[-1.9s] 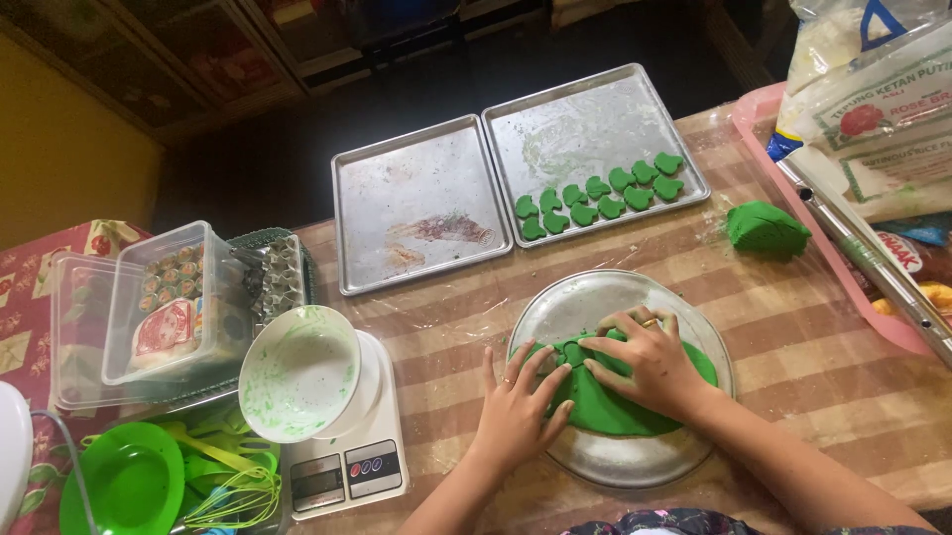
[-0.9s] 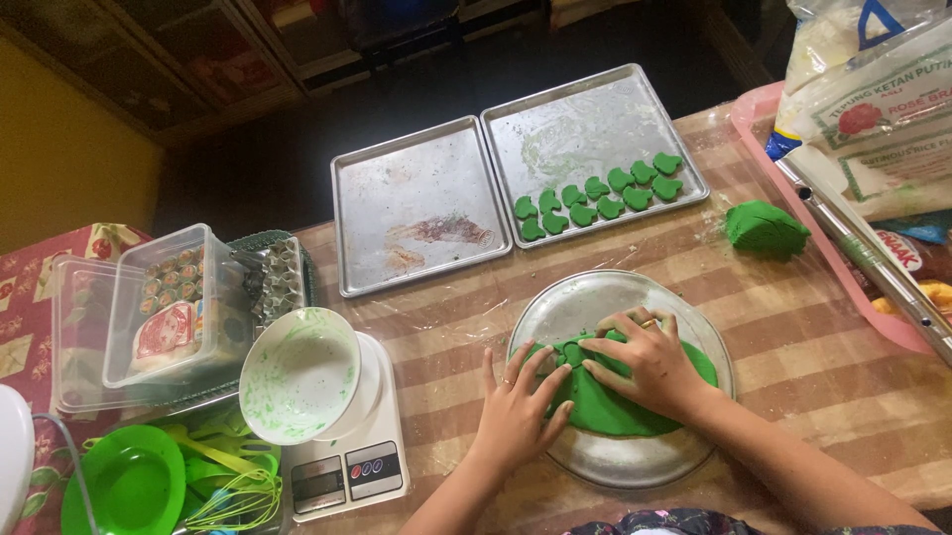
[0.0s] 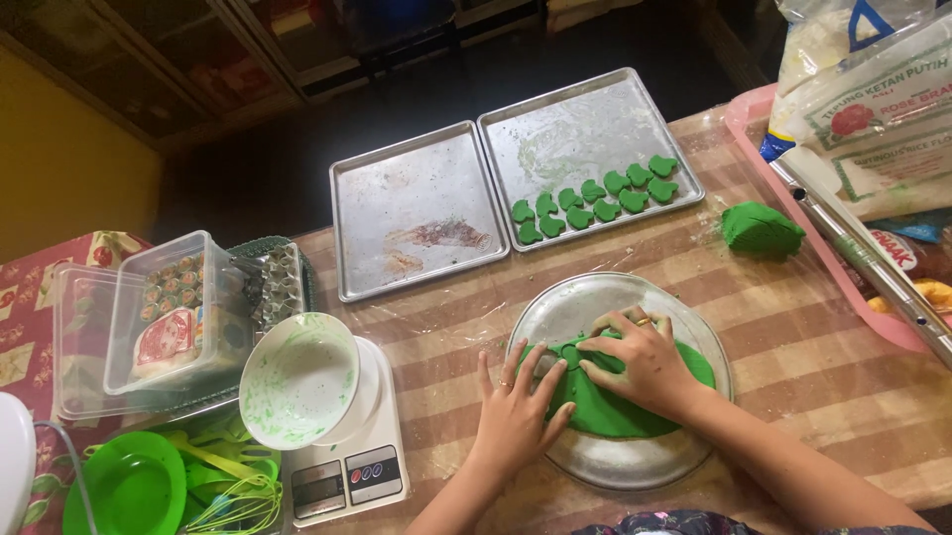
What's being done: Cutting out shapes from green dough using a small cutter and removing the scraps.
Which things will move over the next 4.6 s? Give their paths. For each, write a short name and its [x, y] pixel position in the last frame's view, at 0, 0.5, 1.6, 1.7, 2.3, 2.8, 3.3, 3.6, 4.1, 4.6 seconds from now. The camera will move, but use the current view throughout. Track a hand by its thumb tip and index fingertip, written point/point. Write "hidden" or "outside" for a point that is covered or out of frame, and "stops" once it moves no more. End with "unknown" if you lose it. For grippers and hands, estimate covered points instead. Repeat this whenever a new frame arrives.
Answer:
left hand: [574, 404]/[562, 365] [569, 402]/[546, 352] stops
right hand: [584, 364]/[581, 352] [567, 367]/[565, 348] [567, 362]/[561, 359] [564, 369]/[566, 367] [564, 371]/[576, 377] stops

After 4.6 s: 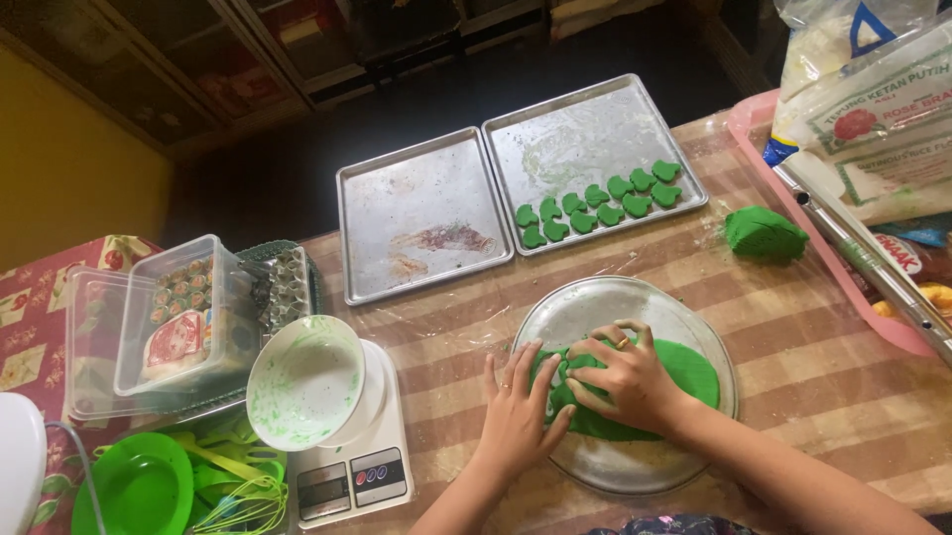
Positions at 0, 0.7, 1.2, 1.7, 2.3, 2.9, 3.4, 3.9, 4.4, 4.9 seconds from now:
right hand: [569, 377]/[581, 383] [571, 379]/[575, 378] [572, 371]/[567, 357] stops

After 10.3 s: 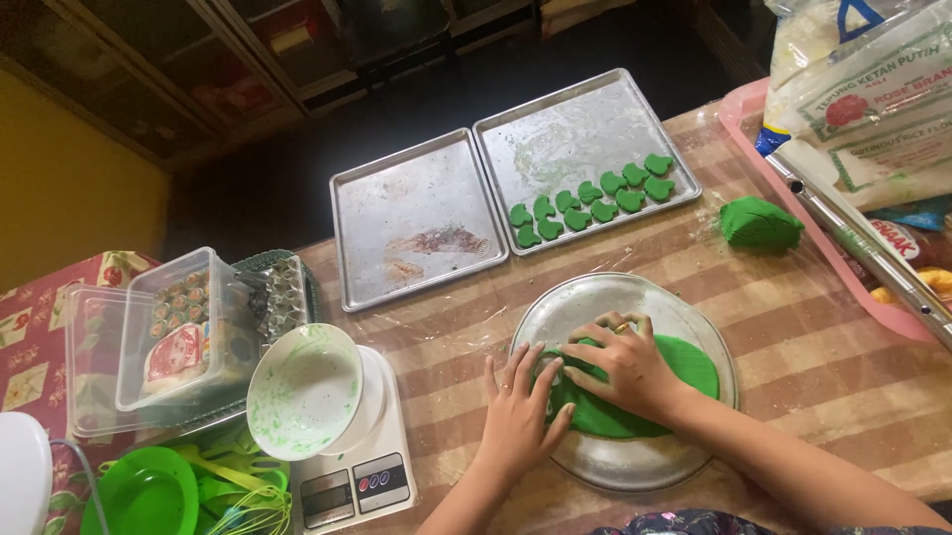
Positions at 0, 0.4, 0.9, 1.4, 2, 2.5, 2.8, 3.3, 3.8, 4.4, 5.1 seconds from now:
right hand: [568, 367]/[563, 352] [567, 364]/[563, 355] [567, 375]/[563, 350] [565, 365]/[566, 348] [596, 359]/[571, 351] [568, 365]/[567, 347] [562, 362]/[571, 349] [566, 362]/[572, 349] [566, 364]/[574, 348] [571, 369]/[572, 348] [573, 371]/[572, 349]

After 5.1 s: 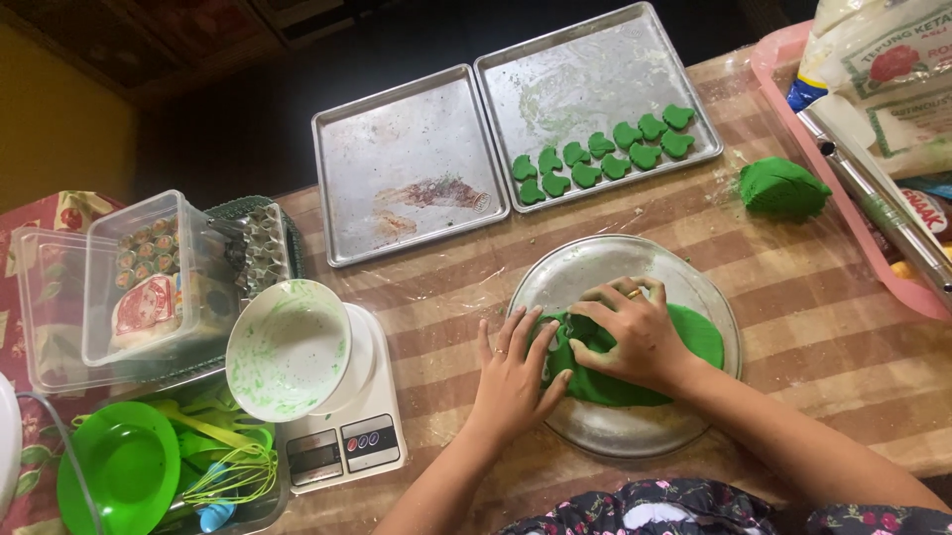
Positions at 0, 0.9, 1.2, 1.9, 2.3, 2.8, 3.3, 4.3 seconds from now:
small metal cookie cutter: [577, 328] [553, 366] [552, 371] [554, 380] [555, 381] [562, 381] [574, 375] [565, 368]
small green dough cutout: hidden hidden hidden hidden hidden hidden [579, 377] [561, 367]
left hand: [568, 372]/[556, 324] [572, 379]/[553, 328] [563, 376]/[552, 339] [576, 384]/[558, 346] [566, 380]/[559, 346] [569, 382]/[563, 347] [568, 391]/[559, 342] [568, 386]/[544, 349]
right hand: [575, 336]/[576, 314] [562, 376]/[563, 354] [566, 380]/[558, 356] [575, 375]/[559, 367] [574, 379]/[558, 373] [568, 385]/[560, 370] [565, 391]/[565, 359] [564, 384]/[562, 350]

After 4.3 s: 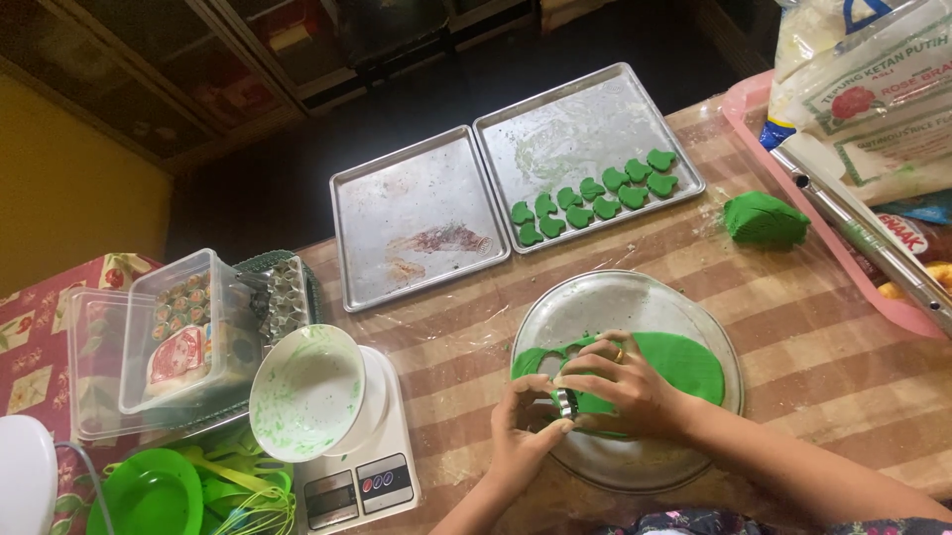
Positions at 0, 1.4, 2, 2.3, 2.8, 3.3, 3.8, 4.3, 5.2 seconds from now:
small metal cookie cutter: [567, 403] [570, 399] [574, 391] [574, 375] [553, 370] [553, 400] [545, 399] [547, 379] [545, 404]
small green dough cutout: [562, 401] [557, 396] [554, 398] [531, 382] [531, 378] [559, 403] [558, 393] [553, 380] [570, 397]
left hand: [571, 421]/[546, 385] [557, 404]/[546, 388] [556, 404]/[545, 389] [529, 381]/[519, 368] [542, 390]/[523, 365] [562, 415]/[538, 378] [551, 400]/[547, 385] [545, 396]/[536, 364] [562, 411]/[549, 393]
right hand: [566, 418]/[561, 385] [571, 406]/[560, 381] [579, 401]/[566, 373] [578, 386]/[567, 357] [568, 396]/[559, 361] [568, 401]/[566, 392] [563, 412]/[568, 401] [570, 389]/[567, 362] [575, 408]/[572, 395]

